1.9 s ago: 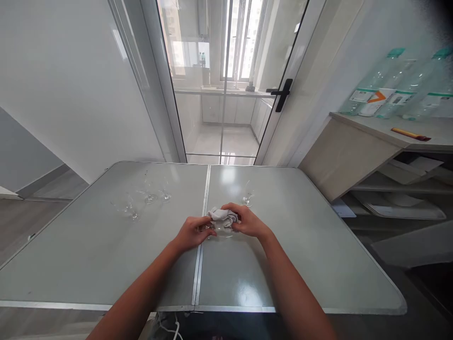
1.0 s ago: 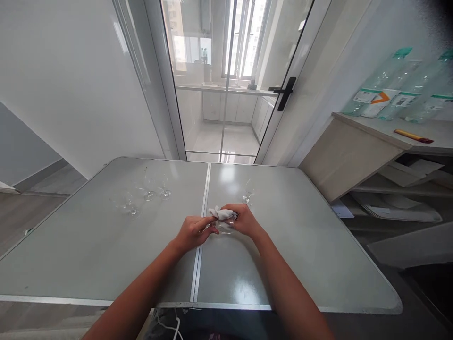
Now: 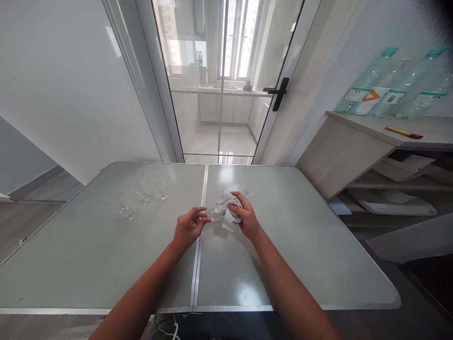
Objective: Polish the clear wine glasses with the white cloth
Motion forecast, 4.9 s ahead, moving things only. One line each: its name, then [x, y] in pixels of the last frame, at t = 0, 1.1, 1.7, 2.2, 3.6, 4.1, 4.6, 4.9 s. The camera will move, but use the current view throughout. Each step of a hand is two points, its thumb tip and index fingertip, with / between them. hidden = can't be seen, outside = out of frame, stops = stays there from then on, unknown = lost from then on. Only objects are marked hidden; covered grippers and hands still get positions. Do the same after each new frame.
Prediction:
white cloth: [229, 209] [226, 217] [218, 213] [223, 217] [214, 215] [218, 232] [216, 233] [212, 230]
clear wine glass: [212, 212] [221, 226] [212, 211] [216, 221] [210, 214] [207, 217] [198, 214] [204, 214]
left hand: [209, 218]/[207, 212] [216, 230]/[210, 227] [208, 213]/[203, 218] [213, 226]/[206, 235] [210, 216]/[211, 220] [214, 222]/[208, 203] [198, 213]/[198, 198] [208, 218]/[204, 200]
right hand: [230, 205]/[229, 198] [226, 205]/[226, 213] [215, 214]/[213, 195] [219, 217]/[213, 212] [212, 219]/[209, 215] [206, 227]/[209, 225] [207, 223]/[204, 225] [202, 229]/[204, 223]

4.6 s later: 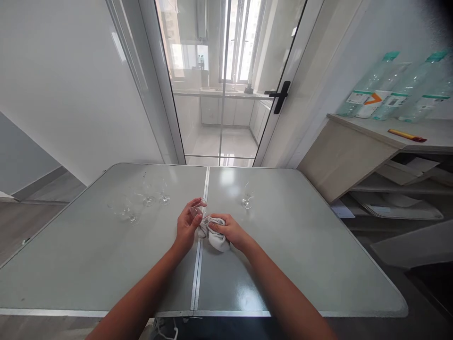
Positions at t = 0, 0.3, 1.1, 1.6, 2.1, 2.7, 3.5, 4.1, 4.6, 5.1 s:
white cloth: [218, 235] [214, 232] [221, 238] [216, 238] [222, 218] [222, 223] [222, 223] [223, 229] [223, 230] [229, 235]
clear wine glass: [200, 215] [205, 216] [201, 213] [201, 213] [190, 205] [199, 220] [198, 224] [197, 224] [195, 223] [188, 216]
left hand: [200, 214]/[200, 200] [209, 220]/[206, 202] [196, 218]/[204, 203] [197, 223]/[201, 203] [180, 212]/[181, 196] [214, 224]/[208, 214] [212, 222]/[205, 216] [212, 222]/[204, 216] [210, 220]/[203, 214] [205, 213]/[195, 209]
right hand: [208, 225]/[205, 226] [204, 231]/[206, 225] [213, 222]/[209, 232] [204, 229]/[205, 226] [227, 203]/[221, 205] [217, 209]/[216, 208] [223, 207]/[217, 207] [220, 208]/[216, 210] [220, 211]/[215, 207] [225, 213]/[226, 221]

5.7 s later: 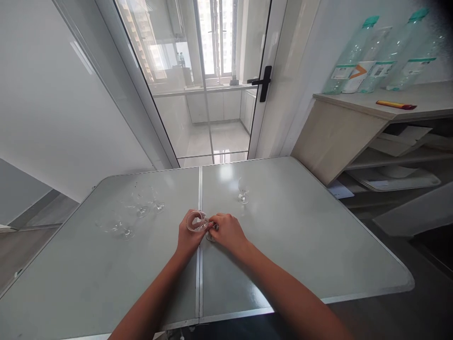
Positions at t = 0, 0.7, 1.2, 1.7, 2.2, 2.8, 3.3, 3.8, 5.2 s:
white cloth: [212, 233] [225, 239] [236, 233] [269, 226] [262, 213] [260, 213] [257, 230] [221, 228] [223, 204]
clear wine glass: [198, 223] [213, 213] [229, 211] [261, 206] [261, 191] [257, 190] stops
clear wine glass: [157, 199] [157, 199] [157, 199] [157, 199] [157, 199] [157, 199] [157, 199] hidden [198, 211]
left hand: [211, 224]/[205, 220] [213, 226]/[204, 209] [213, 226]/[205, 212] [214, 227]/[208, 215] [215, 227]/[209, 215] [209, 220]/[204, 214] [176, 211]/[169, 206] unknown
right hand: [212, 225]/[208, 228] [215, 222]/[213, 224] [230, 223]/[229, 219] [258, 218]/[258, 210] [257, 199]/[259, 200] [255, 197]/[257, 197] [246, 215]/[253, 219] [222, 228]/[214, 213] [225, 200]/[224, 204]

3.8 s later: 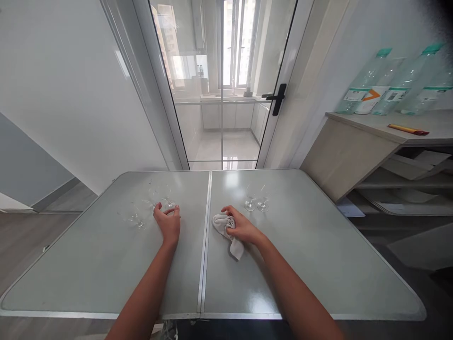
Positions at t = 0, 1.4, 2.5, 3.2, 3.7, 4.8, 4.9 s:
white cloth: [227, 230] [232, 208] [220, 221] [222, 220] [219, 225] [220, 225] [219, 221]
clear wine glass: hidden [208, 211] [208, 219] stops
right hand: [228, 231]/[222, 215] [234, 204]/[232, 207] [219, 232]/[217, 206] [226, 211]/[221, 205] [229, 233]/[214, 213] [229, 232]/[210, 219] [222, 227]/[214, 210]

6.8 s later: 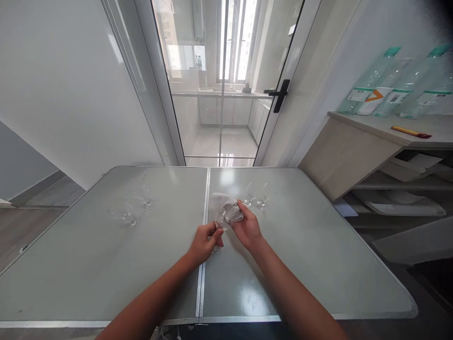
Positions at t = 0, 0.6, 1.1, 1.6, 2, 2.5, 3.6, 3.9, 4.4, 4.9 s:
white cloth: [230, 209] [220, 220] [233, 218] [215, 213] [223, 227] [232, 211] [219, 224] [217, 229] [223, 222] [221, 220]
clear wine glass: [226, 217] [218, 222] [230, 232] [215, 219] [222, 228] [225, 226] [206, 209] [207, 216] [205, 217] [201, 223]
left hand: [223, 229]/[220, 240] [215, 228]/[213, 231] [221, 239]/[216, 242] [212, 219]/[213, 229] [214, 231]/[215, 236] [219, 233]/[216, 239] [212, 220]/[203, 213] [213, 223]/[208, 206] [213, 224]/[202, 204] [216, 228]/[201, 212]
right hand: [238, 201]/[237, 207] [219, 230]/[209, 222] [238, 207]/[233, 214] [213, 224]/[206, 211] [219, 225]/[210, 224] [242, 201]/[236, 207] [217, 219]/[209, 221] [213, 225]/[208, 223] [223, 213]/[220, 218] [214, 220]/[213, 219]

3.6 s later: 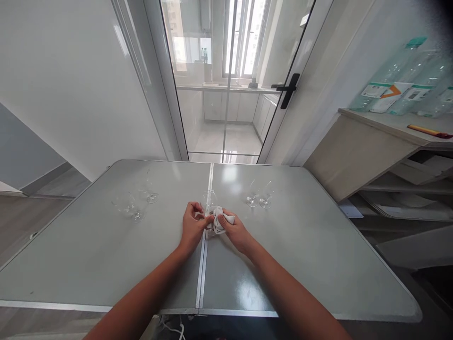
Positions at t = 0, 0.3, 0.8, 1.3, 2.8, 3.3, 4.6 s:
clear wine glass: [209, 205] [209, 211] [207, 212] [203, 218] [197, 206] [197, 205] [236, 205]
left hand: [214, 215]/[205, 209] [215, 218]/[211, 202] [216, 219]/[204, 199] [218, 224]/[204, 207] [210, 213]/[200, 200] [208, 212]/[200, 199] [221, 218]/[212, 201]
right hand: [219, 214]/[212, 216] [215, 221]/[210, 218] [225, 209]/[222, 214] [217, 216]/[215, 215] [214, 220]/[213, 221] [211, 235]/[213, 234] [233, 213]/[230, 212]

